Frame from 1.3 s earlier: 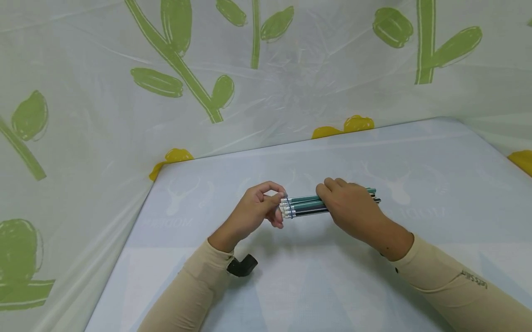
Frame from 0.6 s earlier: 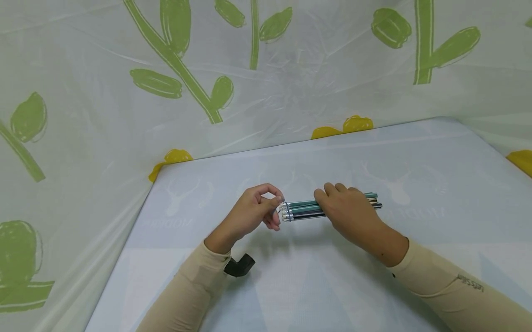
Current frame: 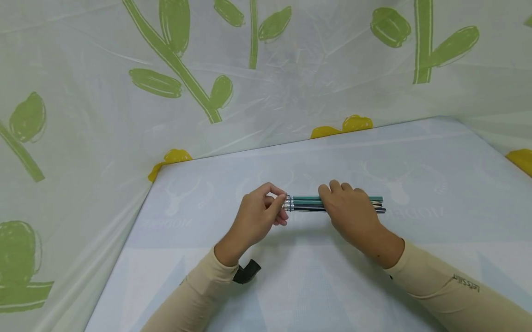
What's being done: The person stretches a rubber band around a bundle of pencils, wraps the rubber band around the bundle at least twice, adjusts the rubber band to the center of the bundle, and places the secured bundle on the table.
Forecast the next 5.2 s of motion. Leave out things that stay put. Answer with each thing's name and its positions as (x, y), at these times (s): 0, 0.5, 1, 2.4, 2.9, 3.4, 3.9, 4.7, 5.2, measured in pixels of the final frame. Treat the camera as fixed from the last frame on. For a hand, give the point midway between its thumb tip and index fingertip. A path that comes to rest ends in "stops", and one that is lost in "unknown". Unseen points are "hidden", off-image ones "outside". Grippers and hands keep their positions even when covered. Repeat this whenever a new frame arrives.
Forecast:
left hand: (286, 199) (286, 205) (290, 207) (289, 197) (292, 201) (293, 198) (296, 201) (303, 209) (293, 201)

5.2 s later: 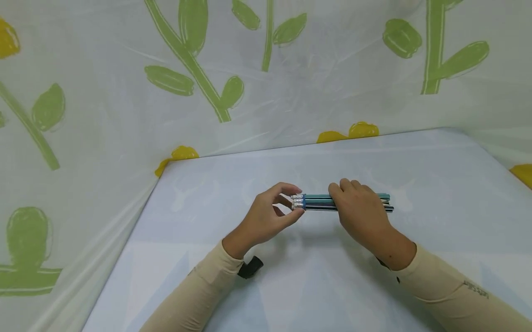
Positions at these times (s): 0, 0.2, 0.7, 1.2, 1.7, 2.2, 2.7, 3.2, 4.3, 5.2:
bundle of green and black pencils: (341, 202) (341, 203) (339, 207) (337, 210) (336, 212) (339, 207) (339, 209) (336, 214) stops
blue rubber band: (303, 202) (303, 202) (306, 208) (306, 212) (307, 213) (312, 208) (313, 210) (314, 215) stops
left hand: (302, 202) (303, 205) (311, 210) (315, 214) (316, 213) (308, 212) (313, 213) (318, 218) (315, 216) (318, 220)
right hand: (338, 202) (338, 203) (335, 207) (332, 210) (331, 212) (335, 208) (333, 210) (330, 214) stops

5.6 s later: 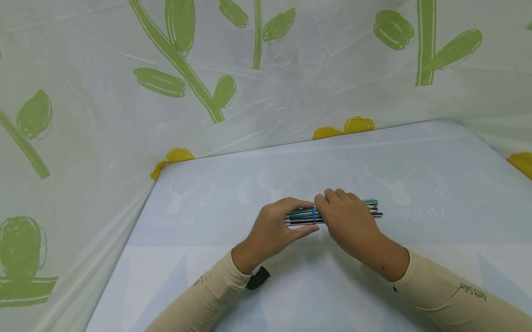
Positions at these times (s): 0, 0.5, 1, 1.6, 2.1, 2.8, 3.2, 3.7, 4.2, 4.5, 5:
bundle of green and black pencils: (331, 213) (331, 214) (330, 212) (330, 211) (325, 205) (325, 205) (324, 208) (322, 210) stops
blue rubber band: (313, 215) (314, 216) (314, 215) (312, 213) (305, 207) (307, 208) (306, 210) (307, 212) (307, 215) (307, 218) (310, 213)
left hand: (313, 219) (315, 219) (309, 211) (307, 211) (301, 205) (304, 210) (307, 212) (309, 215) (312, 218) (312, 220) (307, 215)
right hand: (325, 215) (324, 216) (326, 213) (324, 210) (332, 200) (333, 203) (332, 205) (329, 208) stops

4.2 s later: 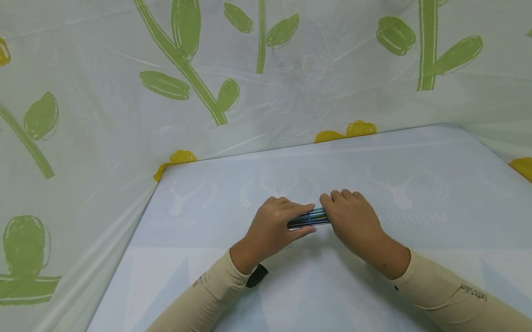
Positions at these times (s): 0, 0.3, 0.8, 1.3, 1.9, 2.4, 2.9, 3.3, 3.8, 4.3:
blue rubber band: (309, 218) (310, 220) (312, 215) (312, 217) (313, 220) (314, 218) (321, 213) (323, 214) (326, 218) (326, 222)
right hand: (329, 214) (329, 215) (331, 213) (331, 214) (329, 217) (330, 214) (337, 210) (342, 211) (342, 214) (339, 217)

